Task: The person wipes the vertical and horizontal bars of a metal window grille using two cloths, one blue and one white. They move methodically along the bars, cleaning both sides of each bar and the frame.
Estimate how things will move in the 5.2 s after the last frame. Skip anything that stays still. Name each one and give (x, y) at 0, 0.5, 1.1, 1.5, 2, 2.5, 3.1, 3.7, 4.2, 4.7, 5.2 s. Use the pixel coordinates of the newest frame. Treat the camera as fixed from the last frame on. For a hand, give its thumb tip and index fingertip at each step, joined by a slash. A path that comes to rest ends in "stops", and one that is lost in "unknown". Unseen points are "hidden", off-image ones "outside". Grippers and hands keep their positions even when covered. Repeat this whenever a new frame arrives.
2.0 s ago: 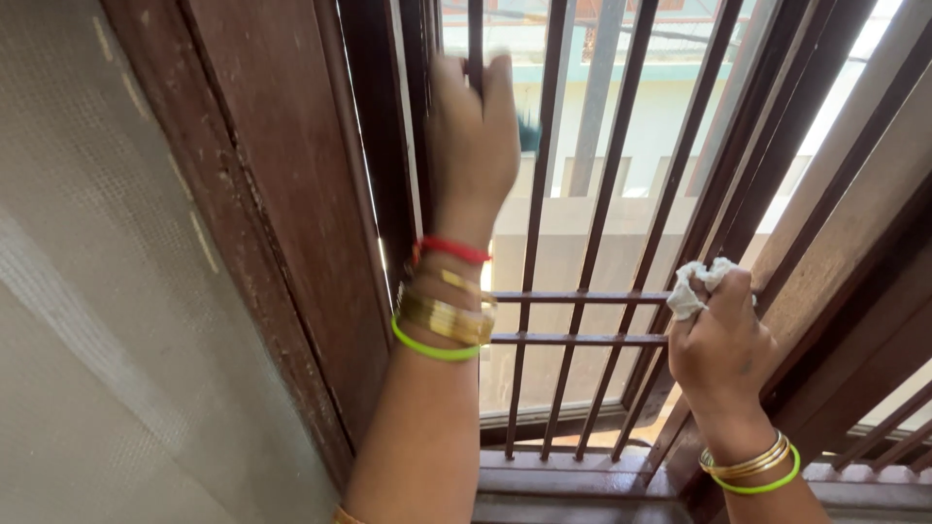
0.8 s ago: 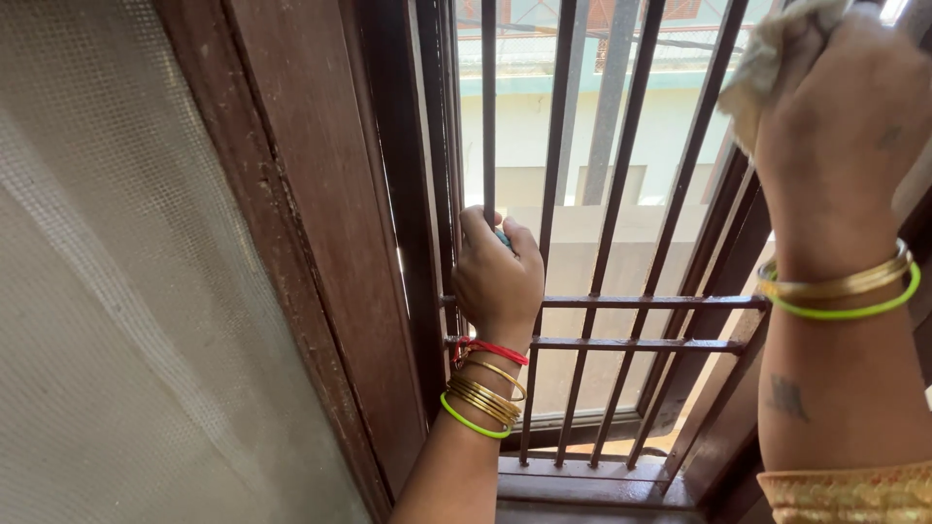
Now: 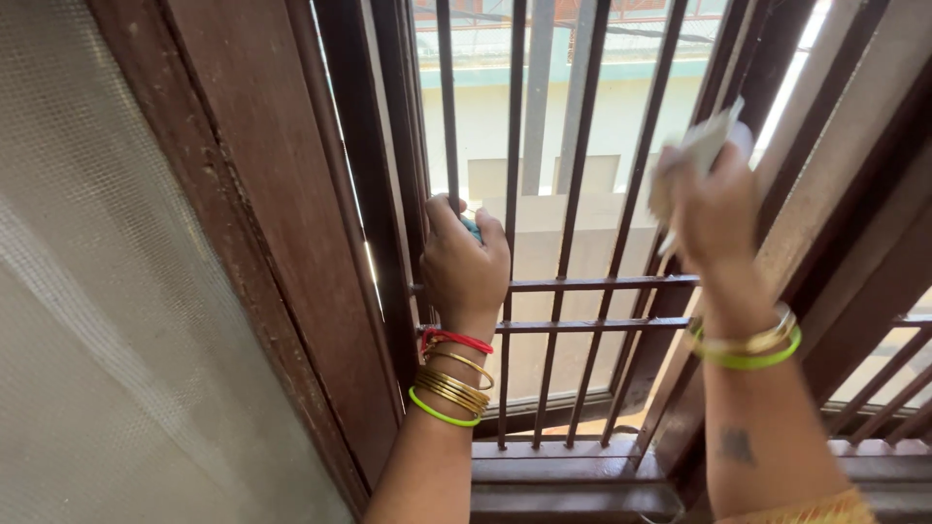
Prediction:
blue cloth: (470, 229) (443, 239) (511, 147) (516, 2) (525, 220) (528, 220) (532, 219) (533, 215) (534, 216) (531, 214) (529, 226)
white cloth: (695, 163) (665, 217) (662, 216) (657, 219) (665, 217) (688, 147) (706, 33) (677, 193) (660, 216) (712, 255) (566, 273)
left hand: (480, 209)/(460, 207) (463, 274)/(432, 221) (535, 143)/(506, 144) outside/(523, 8) (541, 225)/(515, 227) (538, 223)/(515, 220) (540, 225)/(522, 223) (541, 223)/(516, 220) (540, 229)/(513, 218) (539, 228)/(509, 216) (546, 225)/(513, 222)
right hand: (671, 142)/(687, 142) (639, 210)/(656, 206) (634, 218)/(649, 216) (633, 220)/(648, 217) (645, 208)/(653, 215) (677, 113)/(693, 119) outside/(721, 15) (662, 165)/(663, 177) (651, 213)/(671, 201) (726, 249)/(728, 239) (538, 302)/(524, 277)

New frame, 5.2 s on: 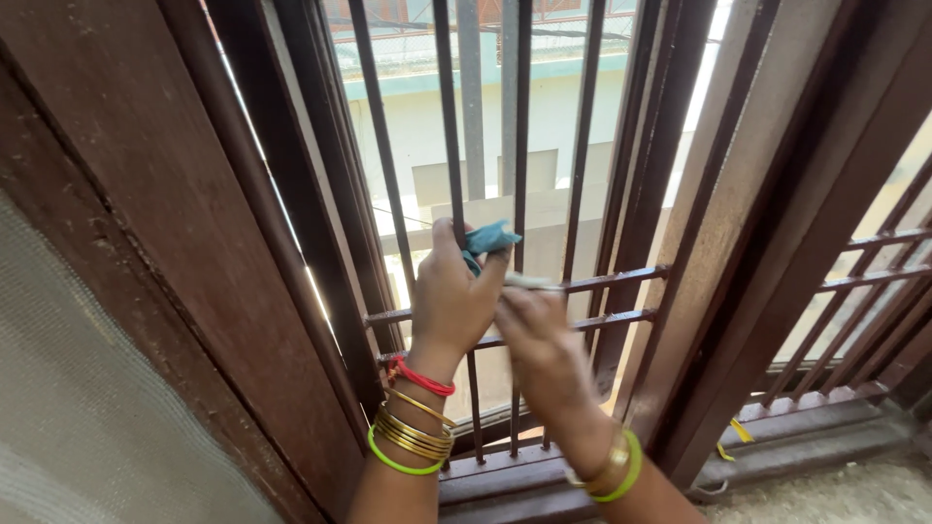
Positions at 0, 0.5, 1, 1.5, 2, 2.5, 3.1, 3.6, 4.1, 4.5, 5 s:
blue cloth: (488, 242) (489, 240) (486, 241) (490, 239) (489, 240) (489, 243) (478, 248) (476, 243) (441, 221) (439, 18) (461, 87)
white cloth: (530, 285) (623, 271) (608, 281) (634, 275) (636, 191) (625, 189) (629, 83) (613, 193) (611, 208) stops
left hand: (505, 240)/(471, 238) (513, 245)/(471, 238) (510, 247)/(468, 235) (509, 248)/(470, 234) (505, 250)/(468, 233) (504, 246)/(466, 235) (493, 242)/(459, 239) (494, 237)/(461, 236) (465, 207)/(465, 225) outside/(456, 5) (430, 87)/(454, 31)
right hand: (505, 317)/(489, 294) (627, 293)/(614, 269) (601, 297)/(593, 276) (647, 288)/(645, 270) (634, 226)/(648, 183) (628, 216)/(622, 193) (621, 66)/(628, 37) (590, 216)/(601, 206) (594, 220)/(609, 218) (596, 223)/(607, 218) (599, 228)/(607, 220)

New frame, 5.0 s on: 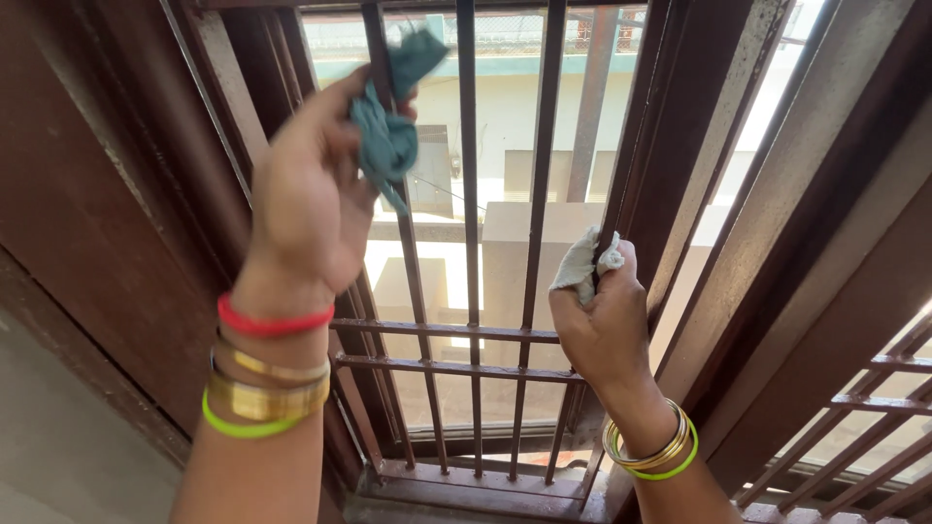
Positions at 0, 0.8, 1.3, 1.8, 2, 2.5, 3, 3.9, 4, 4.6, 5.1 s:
blue cloth: (390, 119) (429, 305) (288, 151) (385, 289) (391, 303) (359, 279) (352, 176) (383, 266) (386, 283) (374, 275) (417, 296)
left hand: (348, 120)/(388, 61) (405, 286)/(403, 282) (247, 141)/(223, 88) (361, 232)/(334, 210) (382, 304)/(339, 262) (349, 289)/(330, 261) (321, 142)/(340, 131) (365, 250)/(339, 232) (372, 278)/(344, 260) (382, 270)/(349, 250) (425, 321)/(408, 296)

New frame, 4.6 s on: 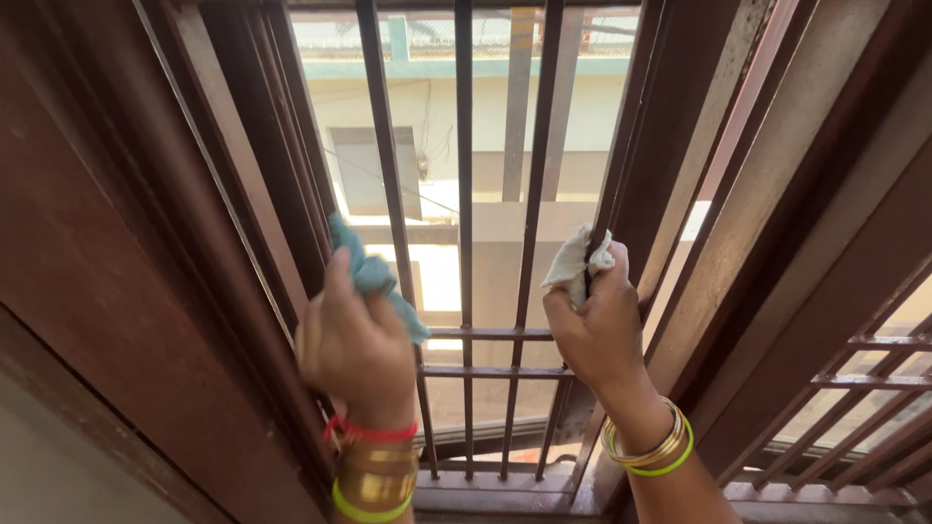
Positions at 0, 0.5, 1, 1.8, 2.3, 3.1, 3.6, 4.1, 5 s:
blue cloth: (373, 277) (416, 297) (419, 261) (415, 176) (422, 268) (426, 265) stops
white cloth: (578, 262) (578, 261) (580, 262) (586, 257) (579, 258) (581, 296) (567, 324) (539, 322) (607, 319)
left hand: (381, 271)/(347, 251) (425, 322)/(406, 297) (434, 275)/(406, 251) (432, 160)/(429, 183) (438, 264)/(423, 276) (433, 262)/(415, 264) (434, 270)/(416, 264) stops
right hand: (559, 283)/(576, 261) (559, 282)/(575, 255) (562, 281)/(581, 250) (568, 275)/(583, 252) (560, 267)/(583, 254) (575, 321)/(596, 297) (561, 370)/(565, 326) (520, 345)/(509, 303) (595, 345)/(604, 306)

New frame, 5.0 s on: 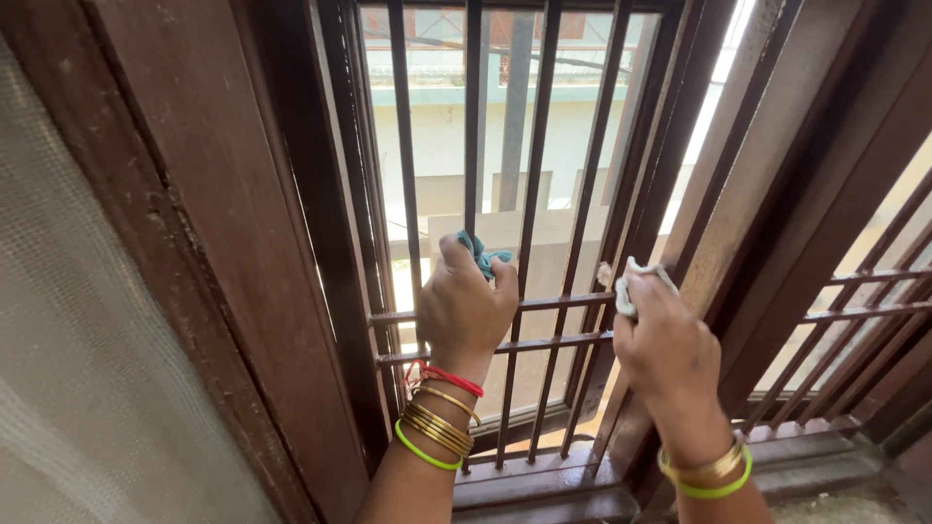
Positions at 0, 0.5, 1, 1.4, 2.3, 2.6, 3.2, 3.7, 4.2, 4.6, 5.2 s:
blue cloth: (485, 258) (484, 260) (482, 259) (477, 259) (473, 237) (480, 241) (480, 242) (475, 247) stops
white cloth: (635, 287) (648, 299) (590, 296) (550, 301) (524, 313) (524, 302) (571, 313) (698, 256) (642, 233) (612, 251) (642, 80)
left hand: (490, 257)/(467, 250) (490, 259)/(468, 252) (488, 260)/(471, 257) (496, 251)/(469, 254) (470, 265)/(457, 227) (472, 266)/(457, 229) (475, 256)/(457, 230) (474, 263)/(450, 240) (470, 267)/(453, 250) (470, 270)/(453, 247) (475, 273)/(456, 246)
right hand: (630, 309)/(629, 277) (636, 322)/(629, 290) (584, 319)/(577, 291) (530, 312)/(534, 279) (508, 337)/(495, 304) (476, 328)/(473, 293) (558, 336)/(547, 301) (709, 262)/(732, 239) (625, 265)/(642, 248) (599, 261)/(612, 240) (655, 34)/(667, 35)

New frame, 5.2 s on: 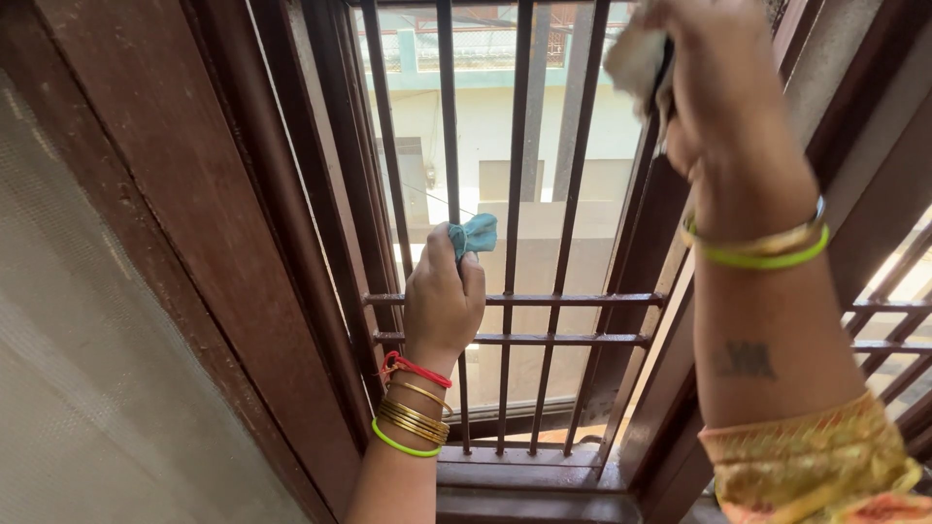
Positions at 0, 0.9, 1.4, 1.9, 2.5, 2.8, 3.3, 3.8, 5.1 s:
blue cloth: (472, 236) (476, 240) (459, 175) (456, 72) (447, 244) (405, 246) (350, 125) (399, 98) (391, 189)
white cloth: (641, 63) (635, 204) (624, 226) stops
left hand: (468, 254)/(453, 227) (484, 255)/(460, 235) (479, 149)/(465, 155) (472, 45)/(466, 46) (462, 273)/(440, 235) (403, 261)/(390, 226) (362, 168)/(328, 112) (404, 136)/(377, 91) (432, 186)/(415, 207)
right hand: (649, 12)/(674, 11) (587, 217)/(613, 212) (585, 237)/(606, 227) (585, 240)/(603, 230) (583, 237)/(600, 226) (584, 237)/(602, 225) (591, 240)/(608, 231) (591, 233)/(606, 230) (590, 228)/(606, 225)

